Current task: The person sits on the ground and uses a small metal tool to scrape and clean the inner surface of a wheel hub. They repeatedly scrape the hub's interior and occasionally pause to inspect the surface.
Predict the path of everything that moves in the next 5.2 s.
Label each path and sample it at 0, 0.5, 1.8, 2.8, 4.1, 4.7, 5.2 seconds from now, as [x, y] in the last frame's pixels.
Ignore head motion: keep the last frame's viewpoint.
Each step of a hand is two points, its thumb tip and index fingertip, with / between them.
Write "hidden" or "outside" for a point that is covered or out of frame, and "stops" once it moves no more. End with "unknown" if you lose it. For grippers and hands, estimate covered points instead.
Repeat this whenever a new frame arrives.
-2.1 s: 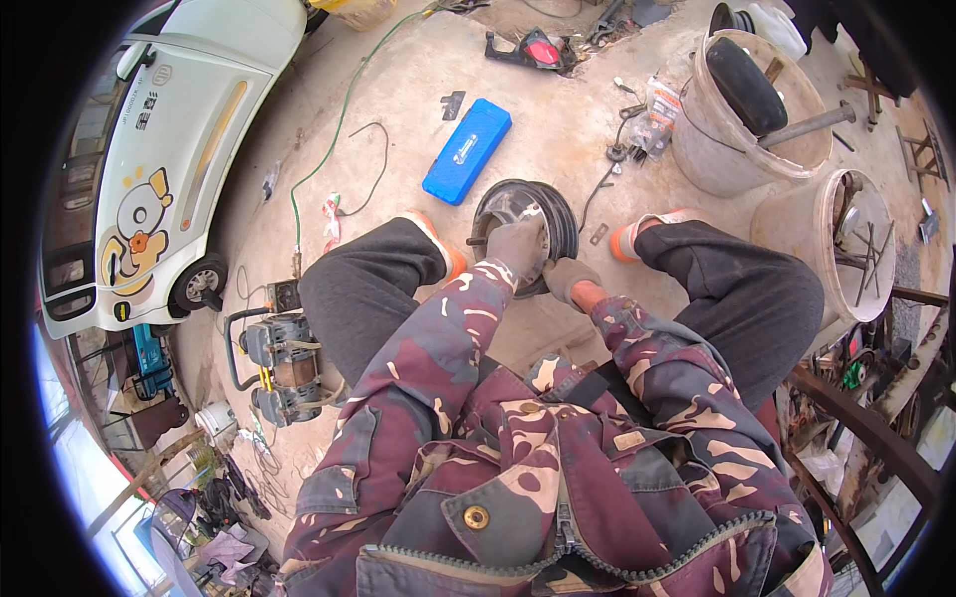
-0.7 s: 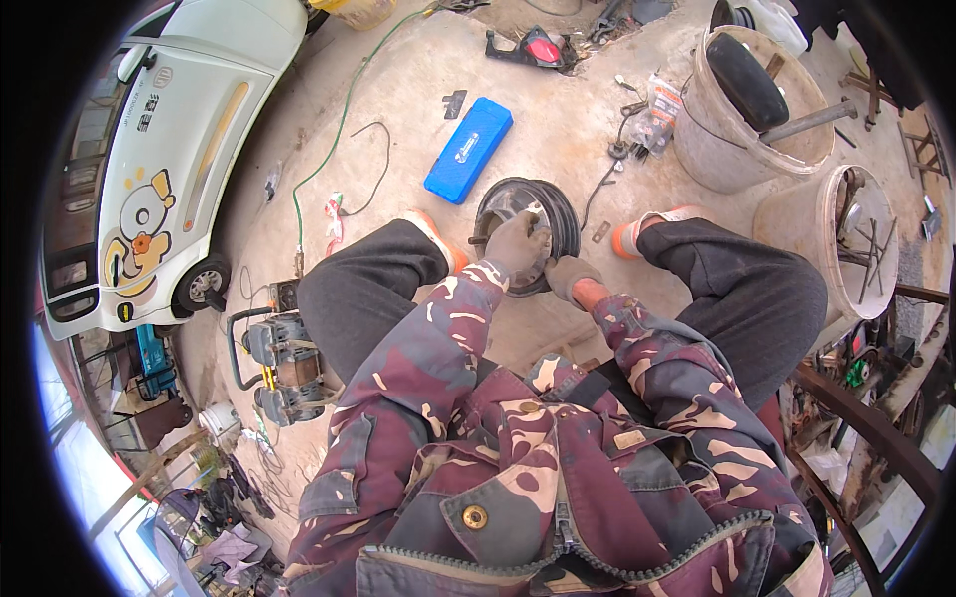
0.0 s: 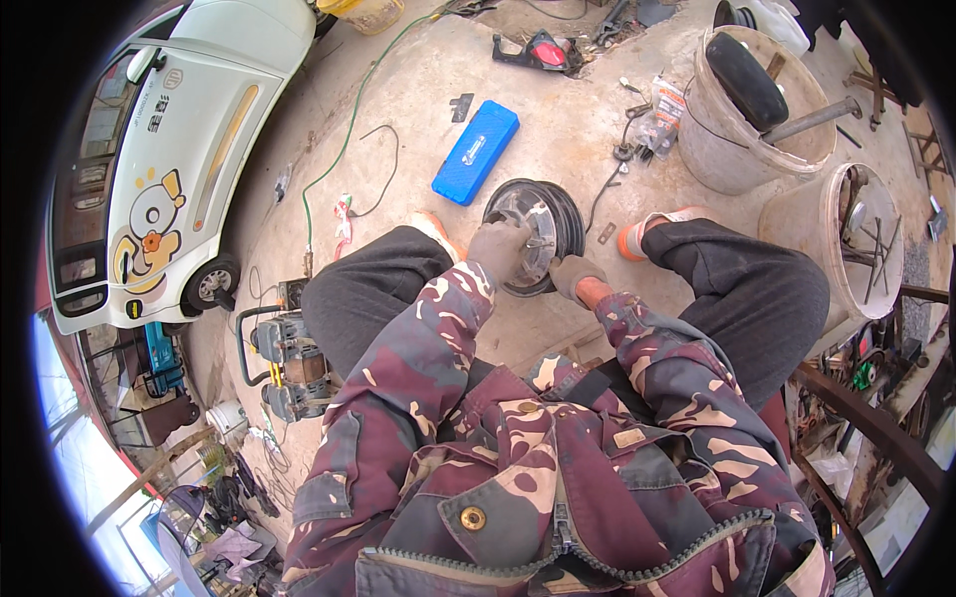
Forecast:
small metal scraping tool: [527, 239] [533, 257] [535, 245] [530, 238] [527, 237] [532, 243] [535, 240]
left hand: [522, 247]/[522, 235] [537, 244]/[540, 261] [534, 245]/[523, 249] [531, 236]/[519, 239] [527, 236]/[520, 243] [529, 247]/[525, 246] [529, 235]/[528, 249]

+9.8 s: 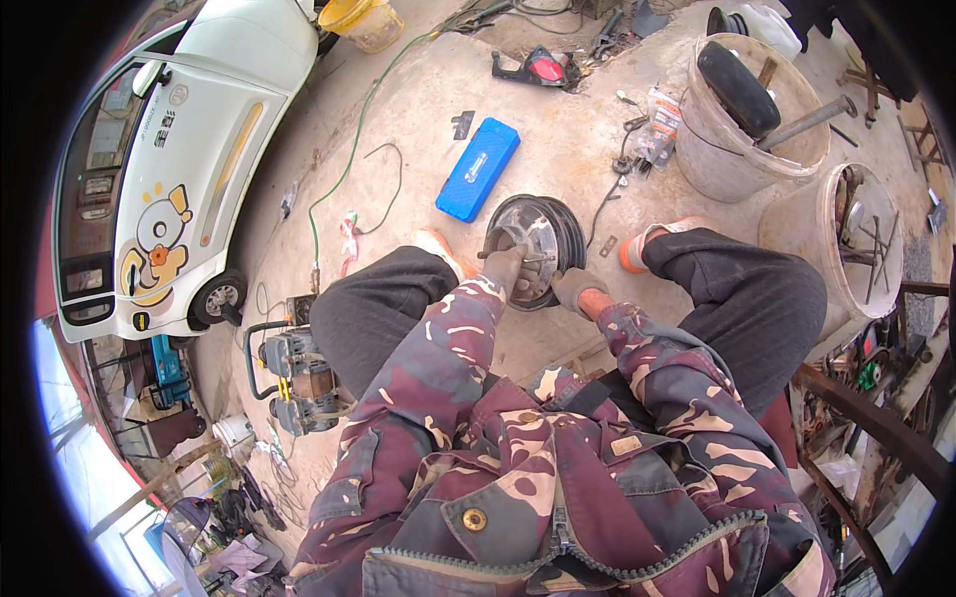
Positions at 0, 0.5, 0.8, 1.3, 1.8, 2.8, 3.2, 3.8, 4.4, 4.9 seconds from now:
small metal scraping tool: [524, 266] [529, 260] [530, 254] hidden hidden [542, 245] [541, 244] hidden hidden [560, 247]
left hand: [527, 245]/[536, 265] [539, 266]/[522, 255] [538, 256]/[523, 233] [554, 261]/[552, 249] [551, 252]/[550, 248] [549, 252]/[549, 246] [550, 252]/[550, 243] [556, 242]/[562, 235] [569, 279]/[576, 270] [565, 274]/[569, 263]
right hand: [555, 271]/[569, 284] [555, 270]/[568, 283] [555, 270]/[568, 283] [555, 270]/[566, 282] [558, 267]/[571, 277] [558, 229]/[559, 256] [549, 228]/[551, 252] [579, 207]/[573, 218] [580, 215]/[604, 231] [576, 233]/[601, 240]

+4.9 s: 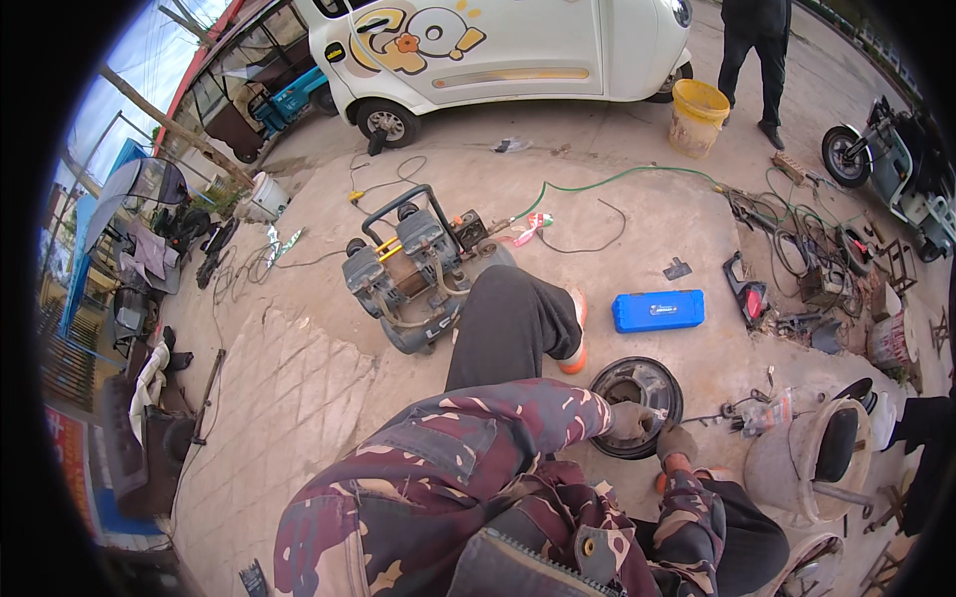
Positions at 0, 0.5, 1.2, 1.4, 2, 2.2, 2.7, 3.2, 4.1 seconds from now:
left hand: [639, 433]/[647, 430] [641, 414]/[649, 410] [646, 414]/[652, 412] [649, 414]/[649, 414] [645, 416]/[643, 414] [644, 417]/[645, 415] [647, 418]/[646, 414] [645, 415]/[660, 396] [649, 420]/[648, 414]
right hand: [669, 418]/[671, 436] [665, 424]/[664, 437] [653, 426]/[648, 438] [651, 427]/[645, 438] [650, 424]/[645, 436] [650, 424]/[646, 436] [651, 427]/[645, 440] [652, 426]/[647, 438] [659, 426]/[657, 439]

